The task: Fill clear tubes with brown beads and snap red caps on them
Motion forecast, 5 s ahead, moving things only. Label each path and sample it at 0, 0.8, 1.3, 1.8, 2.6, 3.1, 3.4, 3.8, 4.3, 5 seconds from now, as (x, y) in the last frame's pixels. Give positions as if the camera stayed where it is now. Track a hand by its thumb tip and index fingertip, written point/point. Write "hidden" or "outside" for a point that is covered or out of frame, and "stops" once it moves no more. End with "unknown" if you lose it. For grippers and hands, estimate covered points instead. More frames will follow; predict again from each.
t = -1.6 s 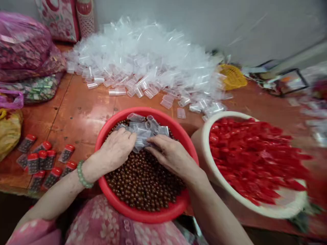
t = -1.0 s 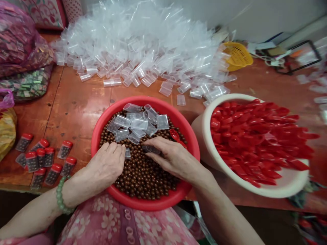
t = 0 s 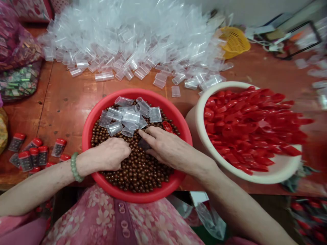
clear plastic tube: (124, 153) (128, 157) (128, 154) (121, 137) (131, 142) (127, 143) (123, 142) (127, 148) (126, 143) (126, 143)
clear plastic tube: (145, 144) (140, 150) (135, 151) (130, 152) (140, 151) hidden hidden hidden hidden hidden
red plastic cap: (168, 127) (168, 127) (168, 127) (168, 127) (182, 124) (152, 134) (133, 148) (141, 162) (131, 139) (119, 141)
left hand: (120, 157)/(123, 158) (126, 163)/(133, 156) (129, 164)/(136, 152) (124, 146)/(127, 134) (134, 154)/(138, 137) (138, 152)/(139, 137) (139, 146)/(135, 141) (142, 152)/(139, 149) (138, 153)/(138, 145) (138, 152)/(139, 146)
right hand: (150, 147)/(138, 134) (137, 159)/(130, 149) (142, 146)/(139, 150) (136, 157)/(125, 152) (165, 138)/(163, 137) (154, 141)/(153, 133) (138, 154)/(136, 151) (135, 159)/(133, 148) (138, 135)/(145, 132) (133, 137)/(134, 135)

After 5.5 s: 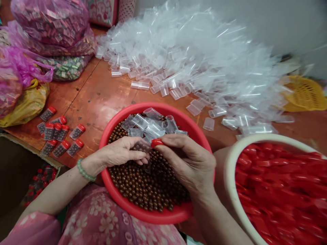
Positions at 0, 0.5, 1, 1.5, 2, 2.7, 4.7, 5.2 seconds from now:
clear plastic tube: (142, 146) (140, 151) (131, 153) (136, 159) (143, 168) (141, 161) hidden hidden
red plastic cap: (157, 143) (146, 143) (139, 147) (144, 151) (150, 160) (147, 154) (139, 162) (102, 141)
left hand: (152, 159)/(151, 153) (153, 165)/(153, 156) (150, 161)/(145, 161) (152, 164)/(147, 167) (160, 174)/(156, 174) (161, 170)/(153, 169) unknown
right hand: (157, 147)/(159, 146) (149, 145)/(151, 143) (128, 167)/(146, 142) (137, 160)/(148, 143) unknown

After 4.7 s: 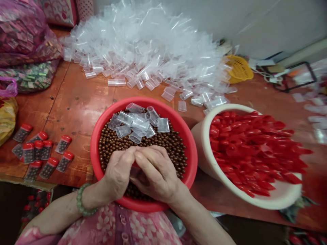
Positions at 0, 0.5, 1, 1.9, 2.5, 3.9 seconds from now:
clear plastic tube: hidden (142, 157) (141, 163) (146, 164) (146, 156) (148, 158)
red plastic cap: (135, 163) (93, 153) (59, 144) stops
handful of red caps: hidden hidden hidden (263, 144) (203, 140) (169, 145)
right hand: (131, 170)/(133, 154) (155, 144)/(147, 138) (223, 136)/(251, 123) (235, 142)/(242, 142) (172, 141)/(173, 133) (257, 137)/(269, 130)

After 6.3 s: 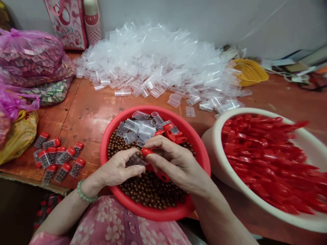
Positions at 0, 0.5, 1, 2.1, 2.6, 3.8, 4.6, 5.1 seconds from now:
clear plastic tube: (136, 161) (137, 159) (136, 160) (135, 160) (136, 161) (137, 162) (137, 161) (134, 154)
red plastic cap: (147, 152) (146, 152) (140, 155) (140, 156) (141, 158) (148, 161) (145, 150) (152, 143)
left hand: (149, 169)/(149, 164) (146, 167)/(146, 164) (149, 170)/(145, 167) (147, 169)/(145, 166) (146, 171)/(144, 167) (146, 170)/(143, 168) (148, 171)/(144, 168) (152, 161)/(142, 155)
right hand: (148, 154)/(145, 152) (147, 153)/(145, 154) (141, 155)/(139, 157) (144, 157)/(141, 155) (144, 160)/(141, 160) (148, 157)/(144, 158) (150, 151)/(146, 150) (159, 135)/(158, 131)

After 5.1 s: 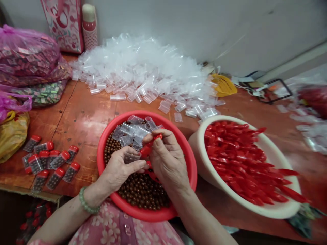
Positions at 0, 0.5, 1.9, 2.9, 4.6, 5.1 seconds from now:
clear plastic tube: (132, 157) (124, 155) (132, 159) (132, 157) hidden (11, 175)
red plastic cap: (150, 146) (136, 151) (135, 153) (132, 150) hidden (2, 174)
left hand: (149, 163)/(139, 158) (139, 157)/(132, 154) (142, 168)/(146, 157) (145, 165)/(141, 162) (50, 150)/(64, 146) (109, 154)/(115, 145)
right hand: (156, 139)/(154, 135) (139, 154)/(130, 145) (138, 154)/(135, 152) (128, 166)/(127, 143) (129, 149)/(125, 143) (129, 148)/(125, 144)

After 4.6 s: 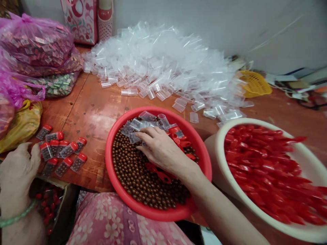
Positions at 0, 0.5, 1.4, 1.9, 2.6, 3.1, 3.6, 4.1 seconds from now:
clear plastic tube: (135, 137) (134, 141) (134, 156) (140, 160) (142, 160) (142, 160) (142, 160) (143, 155)
left hand: (61, 137)/(74, 135) (118, 148)/(124, 139) (124, 153)/(129, 138) (141, 165)/(150, 157) (145, 165)/(146, 163) (143, 165)/(146, 164) (146, 165)/(149, 161) (150, 165)/(152, 158)
right hand: (138, 145)/(134, 138) (138, 144)/(134, 140) (133, 169)/(128, 155) (144, 168)/(138, 147) (149, 168)/(158, 168) (145, 167)/(149, 161) (154, 176)/(159, 167) (163, 174)/(161, 167)

